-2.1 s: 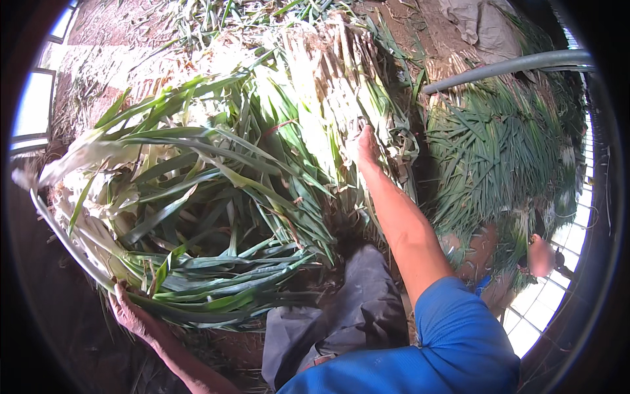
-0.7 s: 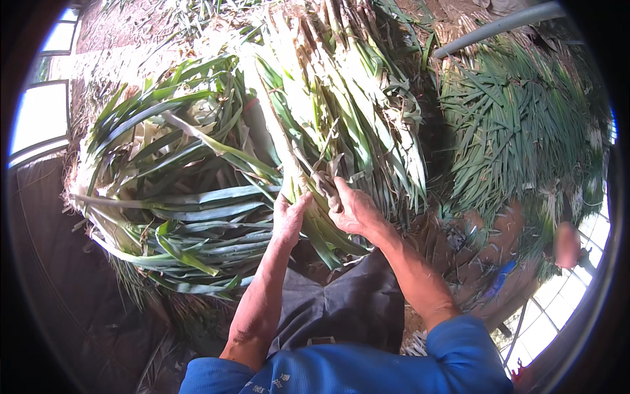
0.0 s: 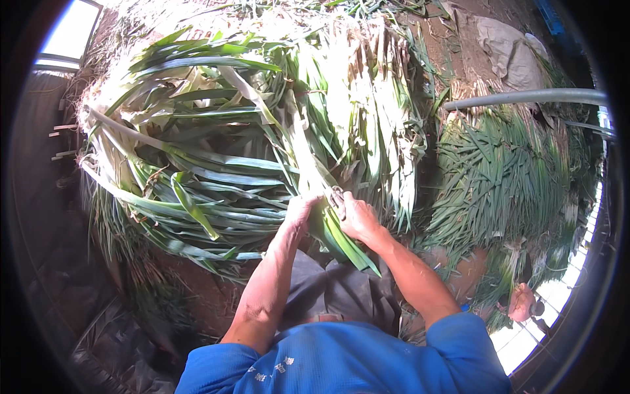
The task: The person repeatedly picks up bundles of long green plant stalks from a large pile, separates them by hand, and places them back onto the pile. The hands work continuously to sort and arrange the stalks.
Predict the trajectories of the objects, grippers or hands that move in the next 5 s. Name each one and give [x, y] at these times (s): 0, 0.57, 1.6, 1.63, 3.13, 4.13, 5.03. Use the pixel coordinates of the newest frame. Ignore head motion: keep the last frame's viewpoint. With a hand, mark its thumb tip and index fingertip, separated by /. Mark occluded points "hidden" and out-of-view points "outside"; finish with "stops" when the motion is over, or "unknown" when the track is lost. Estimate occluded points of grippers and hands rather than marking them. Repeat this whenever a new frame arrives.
metal air nozzle with hose: [336, 199] [305, 138] [393, 140] [369, 140] [360, 196] [327, 122] [333, 137]
bunch of green onions: [310, 177] [304, 181] [150, 183] stops
bunch of green onions: hidden hidden hidden hidden [326, 159] [317, 156] [320, 170]
left hand: [318, 195]/[320, 195] [313, 202]/[314, 202] [197, 173]/[187, 163] [221, 170]/[214, 158] [335, 169]/[333, 162] [323, 178]/[320, 170] [324, 193]/[320, 188]
right hand: [344, 212]/[346, 204] [309, 145]/[315, 141] [362, 134]/[367, 134] [361, 136]/[366, 136] [369, 205]/[372, 203] [323, 133]/[326, 132] [334, 143]/[335, 143]

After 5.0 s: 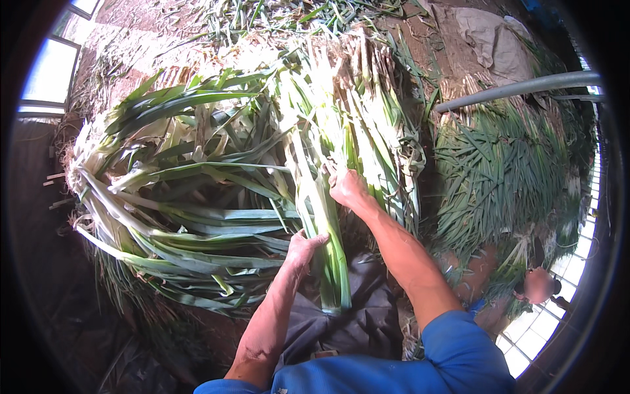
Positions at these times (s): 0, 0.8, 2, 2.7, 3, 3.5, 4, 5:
metal air nozzle with hose: [331, 171] [361, 149] [353, 254] [322, 193] [334, 146] [350, 135] [351, 148] [341, 232]
bunch of green onions: [321, 209] [139, 212] [140, 204] [140, 204] [140, 204] hidden hidden hidden
single green onion stalk: hidden hidden [318, 205] [312, 213] [280, 220] [155, 214] [165, 224] [165, 224]
green onion stalk with loose skin: hidden hidden hidden hidden hidden hidden [344, 165] [302, 198]
left hand: [328, 234]/[324, 228] [116, 206]/[105, 205] [325, 222]/[327, 221] [321, 236]/[325, 237] [290, 250]/[295, 246] [171, 236]/[159, 228] [325, 195]/[326, 195] [303, 211]/[316, 218]
right hand: [333, 179]/[334, 178] [356, 150]/[358, 152] [359, 259]/[365, 258] [325, 199]/[332, 200] [327, 154]/[335, 148] [342, 146]/[352, 141] [339, 158]/[346, 152] [348, 240]/[354, 240]

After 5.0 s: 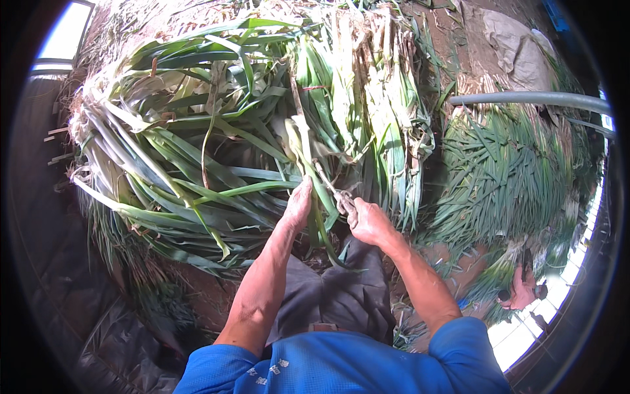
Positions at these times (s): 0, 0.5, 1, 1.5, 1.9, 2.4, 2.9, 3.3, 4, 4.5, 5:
metal air nozzle with hose: [344, 202] [317, 150] [353, 104] [352, 83] [360, 100] [361, 105] [438, 118] [386, 143] [347, 203] [342, 156] [345, 138]
green onion stalk with loose skin: [308, 163] [305, 169] [227, 155] [156, 124] hidden hidden hidden hidden hidden hidden hidden
bunch of green onions: hidden hidden hidden hidden [344, 99] [345, 102] [405, 94] [352, 126] [325, 179] [325, 184] [299, 186]
left hand: [307, 176]/[320, 185] [306, 182]/[318, 191] [233, 190]/[253, 195] [185, 134]/[185, 128] [340, 103]/[334, 101] [345, 105]/[335, 93] [420, 99]/[403, 83] [330, 139]/[336, 144] [313, 172]/[332, 174] [322, 196]/[333, 196] [299, 213]/[301, 195]
right hand: [350, 211]/[356, 211] [320, 156]/[325, 160] [347, 110]/[354, 111] [341, 86]/[351, 87] [358, 104]/[364, 104] [354, 111]/[357, 107] [422, 118]/[421, 106] [375, 154]/[381, 149] [351, 213]/[354, 213] [343, 165]/[346, 169] [339, 141]/[341, 137]

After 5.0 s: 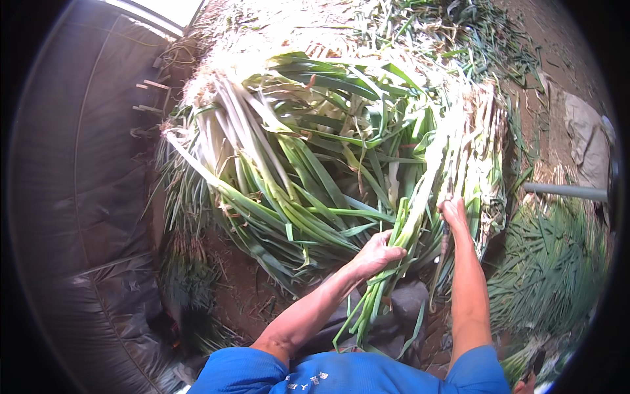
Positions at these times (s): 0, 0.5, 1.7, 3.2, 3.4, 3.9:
metal air nozzle with hose: [446, 200] [470, 206] [438, 243] [471, 216] [463, 206] [464, 207]
bunch of green onions: [407, 229] [289, 149] [307, 161] hidden hidden hidden
bunch of green onions: hidden [450, 205] [434, 207] [283, 109] [230, 145] [299, 160]
left hand: [403, 251]/[408, 236] [302, 159]/[297, 151] [429, 214]/[431, 221] [297, 121]/[302, 114] [222, 143]/[212, 141] [451, 225]/[446, 217]
right hand: [441, 201]/[443, 198] [463, 211]/[467, 211] [441, 256]/[441, 252] [470, 217]/[469, 218] [456, 211]/[462, 211] [458, 206]/[465, 208]

